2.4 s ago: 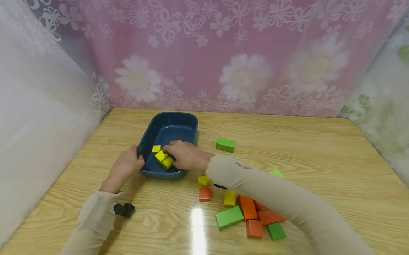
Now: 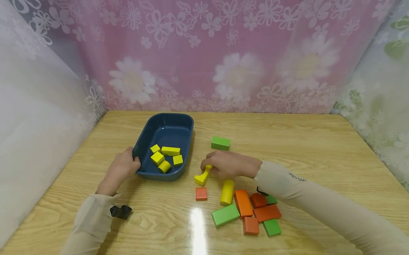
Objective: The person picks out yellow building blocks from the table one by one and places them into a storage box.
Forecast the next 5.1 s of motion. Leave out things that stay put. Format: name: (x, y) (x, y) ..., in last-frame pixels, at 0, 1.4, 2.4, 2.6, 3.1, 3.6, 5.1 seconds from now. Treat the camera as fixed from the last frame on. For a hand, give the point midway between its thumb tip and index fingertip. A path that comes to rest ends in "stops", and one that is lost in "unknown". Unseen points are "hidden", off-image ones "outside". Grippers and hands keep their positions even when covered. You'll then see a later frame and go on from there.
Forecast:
yellow arch block: (204, 176) (200, 170) (174, 139) (172, 139) (172, 139) (172, 141) (173, 143)
right hand: (211, 171) (208, 170) (182, 142) stops

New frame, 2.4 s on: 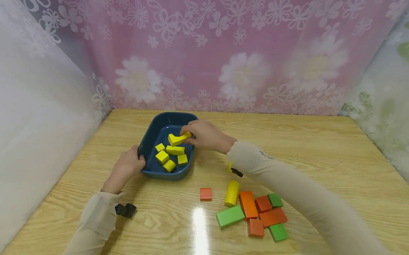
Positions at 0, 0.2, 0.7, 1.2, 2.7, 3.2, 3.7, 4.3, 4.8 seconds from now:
right hand: (187, 141) (184, 140) (184, 140) (185, 142) (187, 141) (190, 138) (204, 146) (234, 172) (236, 173)

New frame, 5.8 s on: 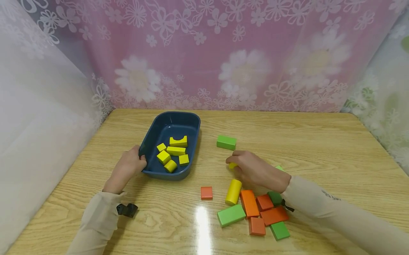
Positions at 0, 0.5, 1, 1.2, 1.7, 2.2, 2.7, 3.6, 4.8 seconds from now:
small yellow rectangular block: (233, 165) (224, 160) (218, 155) (215, 152) (206, 148) (200, 143) (192, 137) (188, 132) hidden
right hand: (234, 166) (226, 161) (221, 155) (218, 153) (209, 149) (204, 144) (196, 137) (193, 132) (191, 132)

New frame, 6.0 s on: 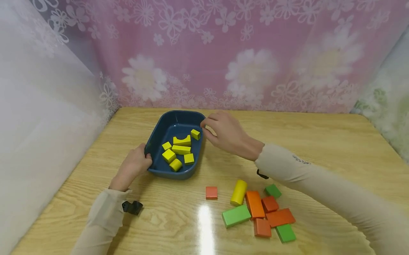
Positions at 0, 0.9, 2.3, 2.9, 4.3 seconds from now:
long yellow cylinder block: (239, 192) (238, 193) (237, 192) (232, 181) (209, 157)
right hand: (206, 131) (236, 193) (233, 192) (230, 183) (208, 160)

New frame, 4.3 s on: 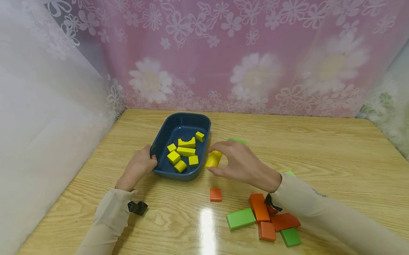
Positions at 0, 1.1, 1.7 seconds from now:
long yellow cylinder block: (214, 159) (199, 144) (198, 147)
right hand: (213, 162) (197, 147) (198, 148)

